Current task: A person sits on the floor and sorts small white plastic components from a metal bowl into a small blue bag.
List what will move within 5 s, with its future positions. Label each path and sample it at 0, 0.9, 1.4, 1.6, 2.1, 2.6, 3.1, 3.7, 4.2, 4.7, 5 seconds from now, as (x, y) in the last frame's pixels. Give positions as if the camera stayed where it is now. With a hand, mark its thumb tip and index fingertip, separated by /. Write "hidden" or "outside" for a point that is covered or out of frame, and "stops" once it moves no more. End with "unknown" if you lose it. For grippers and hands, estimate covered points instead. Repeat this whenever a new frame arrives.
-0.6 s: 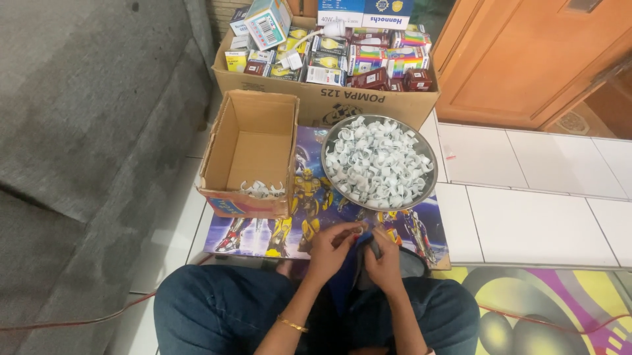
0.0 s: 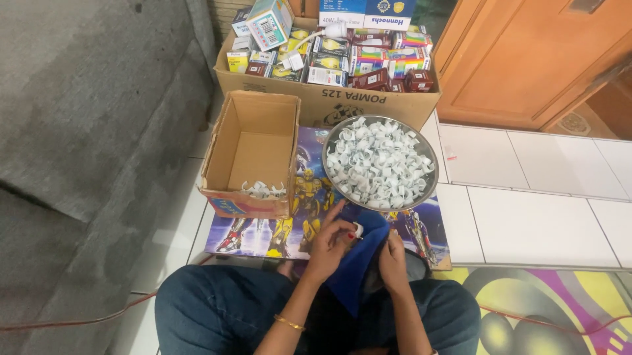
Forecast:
left hand: (353, 229)/(353, 231) (359, 233)/(363, 227) (354, 234)/(361, 230) (353, 233)/(359, 230) (353, 224)/(365, 224) (349, 232)/(363, 227) (357, 243)/(368, 228) (360, 237)/(367, 228) (355, 235)/(362, 244) (356, 233)/(367, 231) (352, 234)/(363, 222)
right hand: (381, 234)/(370, 229) (372, 239)/(362, 235) (370, 239)/(365, 247) (367, 242)/(361, 242) (363, 245)/(354, 240) (361, 244)/(354, 238) (370, 240)/(363, 243) (368, 239)/(363, 244) (367, 244)/(364, 244) (371, 244)/(366, 248) (366, 246)/(360, 232)

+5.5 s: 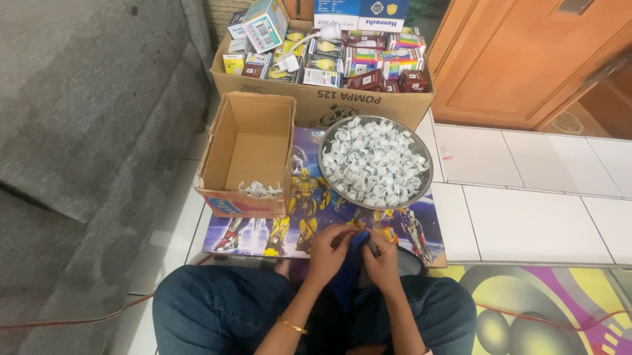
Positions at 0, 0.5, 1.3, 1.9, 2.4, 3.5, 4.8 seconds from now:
left hand: (353, 232)/(358, 227) (352, 229)/(354, 225) (346, 227)/(348, 221) (351, 231)/(348, 215) (361, 238)/(359, 234) (361, 239)/(356, 230) (350, 231)/(351, 223)
right hand: (361, 242)/(356, 240) (361, 248)/(353, 234) (356, 248)/(349, 245) (357, 242)/(357, 231) (361, 241)/(363, 235) (357, 246)/(360, 237) (372, 236)/(375, 252)

